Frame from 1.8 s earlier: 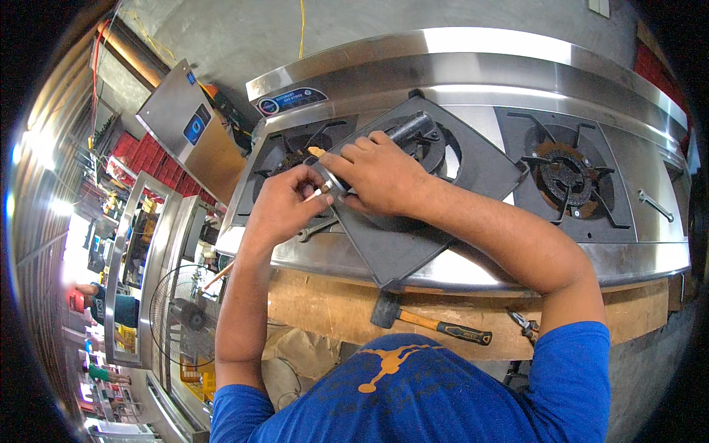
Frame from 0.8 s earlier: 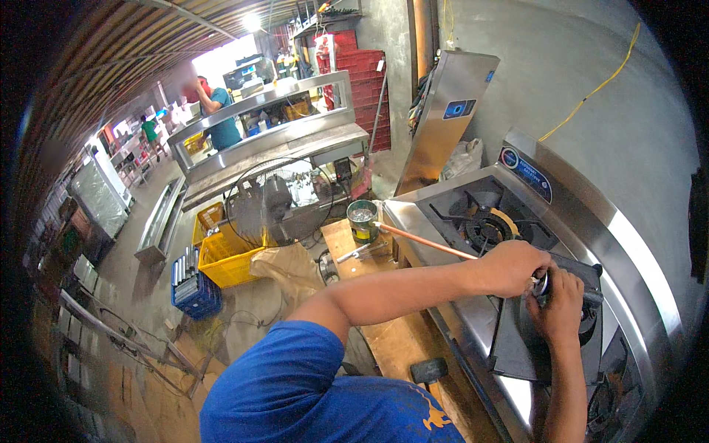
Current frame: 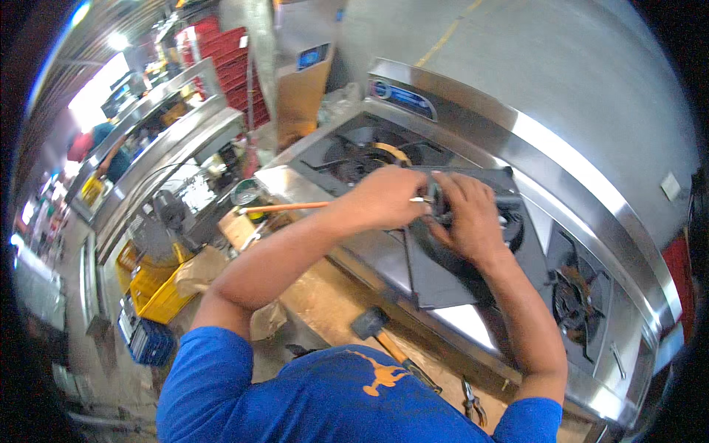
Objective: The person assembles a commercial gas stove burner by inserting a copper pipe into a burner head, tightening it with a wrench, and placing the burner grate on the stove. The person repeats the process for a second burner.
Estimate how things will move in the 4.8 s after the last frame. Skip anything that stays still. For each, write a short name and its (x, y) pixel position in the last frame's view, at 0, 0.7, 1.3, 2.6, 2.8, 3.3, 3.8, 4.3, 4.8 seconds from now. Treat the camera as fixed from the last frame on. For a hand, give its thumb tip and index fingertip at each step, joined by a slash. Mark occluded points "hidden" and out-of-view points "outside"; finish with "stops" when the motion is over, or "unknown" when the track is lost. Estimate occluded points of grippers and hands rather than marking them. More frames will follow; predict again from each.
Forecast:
copper pipe with brass fittings: (327, 205) (326, 208) (323, 207) (338, 197) (332, 195) (317, 191) (296, 184) (338, 197) (338, 197)
black square burner assembly: (471, 235) (468, 236) (468, 236) (476, 237) (477, 239) (483, 237) (480, 235) (477, 234) (477, 219)
small silver wrench: hidden (365, 240) (456, 197) (442, 214) (440, 213) (431, 204) (411, 215) (394, 225) hidden
left hand: (425, 206)/(418, 196) (427, 209)/(416, 203) (430, 206)/(420, 200) (435, 205)/(424, 197) (430, 201)/(420, 198) (424, 200)/(413, 195) (399, 192)/(404, 174) (387, 270)/(388, 261) (580, 348)/(590, 342)
right hand: (434, 217)/(438, 175) (374, 241)/(372, 234) (454, 218)/(452, 190) (440, 227)/(454, 191) (440, 224)/(452, 191) (432, 221)/(445, 191) (410, 210)/(430, 177) (407, 208)/(418, 162) (417, 195)/(427, 157)

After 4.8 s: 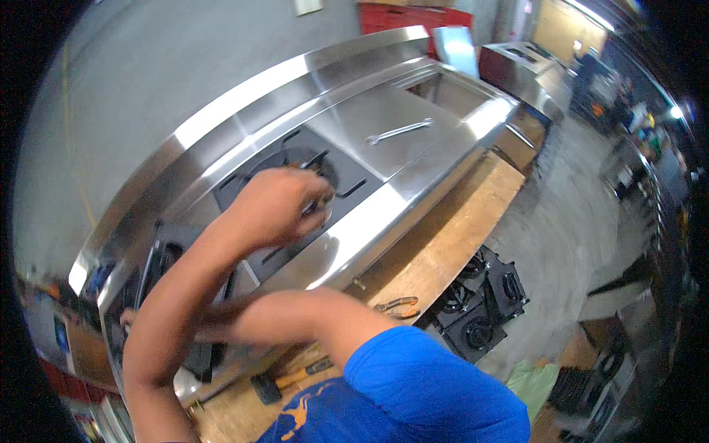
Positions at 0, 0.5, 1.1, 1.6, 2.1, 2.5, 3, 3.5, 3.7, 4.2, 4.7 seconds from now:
black square burner assembly: (177, 282) (168, 257) (176, 279) (177, 294) (184, 287) (184, 288) (180, 291) stops
long silver combination wrench: (399, 131) (396, 134) (288, 126) (90, 344) (103, 322) (107, 320) (149, 356) (136, 351) (139, 361) (105, 327) (117, 323)
left hand: (316, 215)/(318, 197) (368, 146)/(366, 139) (273, 172)/(258, 157) (99, 330)/(92, 324) (106, 311)/(103, 307) (115, 312)/(112, 310) (165, 346)/(150, 337) (150, 343)/(136, 329) (149, 350)/(134, 334) (94, 315)/(100, 310) (105, 306)/(109, 306)
right hand: (147, 331)/(125, 305) (160, 260)/(144, 235) (155, 336)/(137, 312) (152, 336)/(136, 313) (152, 338)/(136, 315) (152, 336)/(136, 312) (162, 339)/(134, 309) (161, 342)/(140, 307) (161, 341)/(141, 308) (160, 338)/(142, 304) (159, 338)/(141, 302)

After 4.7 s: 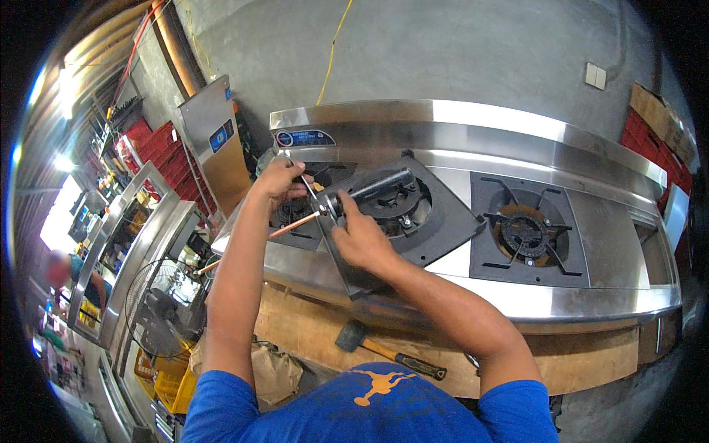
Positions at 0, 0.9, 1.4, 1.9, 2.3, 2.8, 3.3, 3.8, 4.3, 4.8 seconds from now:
long silver combination wrench: (305, 182) (325, 218) (290, 170) (297, 173) (309, 188) (309, 182) (314, 171) (317, 176) (316, 185) (317, 169)
left hand: (303, 160)/(304, 164) (338, 208)/(331, 200) (285, 153)/(282, 146) (296, 159)/(298, 163) (309, 171)/(311, 178) (309, 166)/(310, 172) (315, 156)/(313, 158) (303, 129)/(308, 135) (293, 128)/(302, 131) (299, 121)/(315, 128)

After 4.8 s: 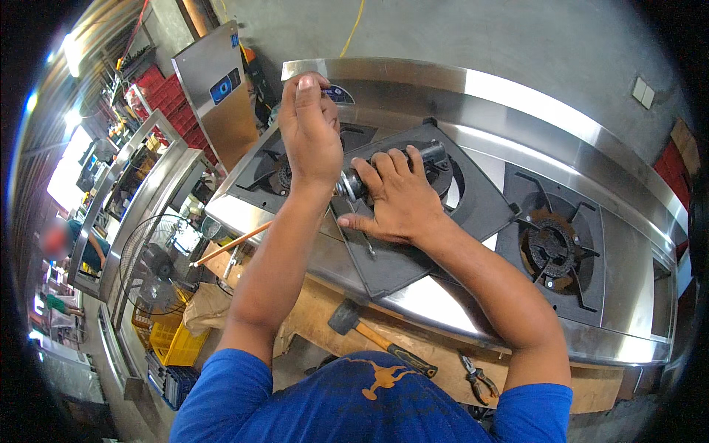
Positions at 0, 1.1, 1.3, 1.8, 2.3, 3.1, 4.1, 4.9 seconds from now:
black square burner assembly: (419, 205) (405, 203) (394, 204) (401, 199) (401, 203) (408, 206) (408, 203) (409, 198)
long silver combination wrench: (323, 138) (378, 197) (388, 189) (399, 204) (395, 210) (300, 142) (313, 140) (330, 148)
left hand: (305, 76)/(327, 85) (394, 199)/(399, 191) (399, 197)/(402, 190) (434, 230)/(421, 231) (440, 264)/(422, 258) (294, 56)/(316, 76) (307, 76)/(320, 81) (323, 72)/(344, 98)
right hand: (342, 222)/(360, 159) (379, 207)/(364, 168) (376, 204)/(366, 168) (379, 189)/(369, 165) (379, 184)/(371, 163) (372, 180)/(364, 163) (374, 179)/(370, 161) (388, 174)/(387, 160)

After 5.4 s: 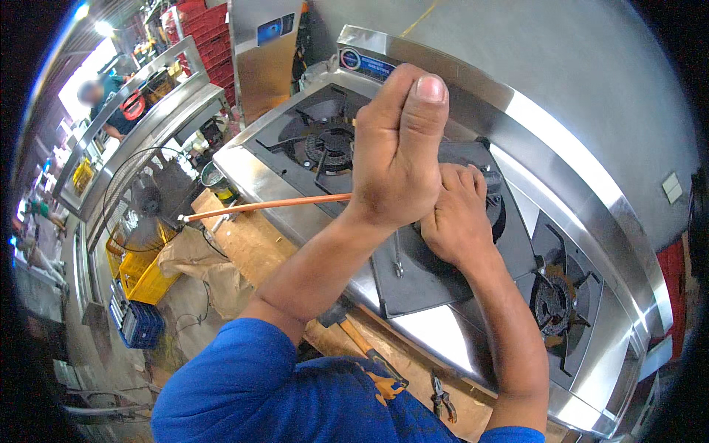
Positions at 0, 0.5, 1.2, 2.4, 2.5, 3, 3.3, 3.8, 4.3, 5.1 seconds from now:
black square burner assembly: (449, 227) (441, 224) (444, 220) (448, 215) (448, 215) (448, 215) (448, 215) (448, 215) (448, 215) (439, 211)
long silver combination wrench: hidden hidden (349, 232) (266, 284) (274, 273) (286, 266) stops
left hand: (431, 78)/(438, 115) (478, 168)/(469, 163) (366, 251)/(364, 240) (251, 238)/(260, 245) (260, 236)/(265, 242) (251, 216)/(253, 208) (288, 204)/(287, 175) (329, 224)/(345, 188) (320, 223)/(342, 189) (317, 208)/(348, 199)
right hand: (414, 194)/(414, 167) (419, 197)/(427, 172) (413, 229)/(421, 170) (341, 266)/(332, 224) (346, 236)/(352, 193) (333, 210)/(357, 204) (347, 209)/(357, 199) (353, 214)/(360, 196) stops

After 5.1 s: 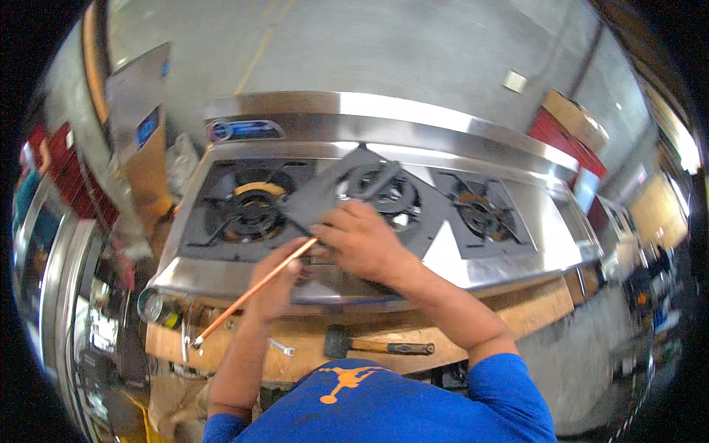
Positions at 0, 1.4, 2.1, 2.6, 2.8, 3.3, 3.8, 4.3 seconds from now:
copper pipe with brass fittings: (260, 282) (269, 266) (271, 278) (328, 239) (332, 240) (283, 253) (283, 236) (298, 240)
black square burner assembly: (368, 210) (373, 220) (379, 223) stops
left hand: (297, 260)/(305, 242) (342, 224)/(327, 225) (334, 238)/(314, 236) (329, 247)/(310, 240) (334, 244)/(319, 241) (345, 237)/(333, 239) (348, 232)/(329, 243) (347, 224)/(341, 218)
right hand: (323, 252)/(319, 230) (340, 221)/(336, 197) (342, 229)/(337, 205) (343, 235)/(336, 214) (342, 234)/(335, 212) (341, 240)/(338, 213) (344, 235)/(342, 214) (345, 233)/(341, 215)

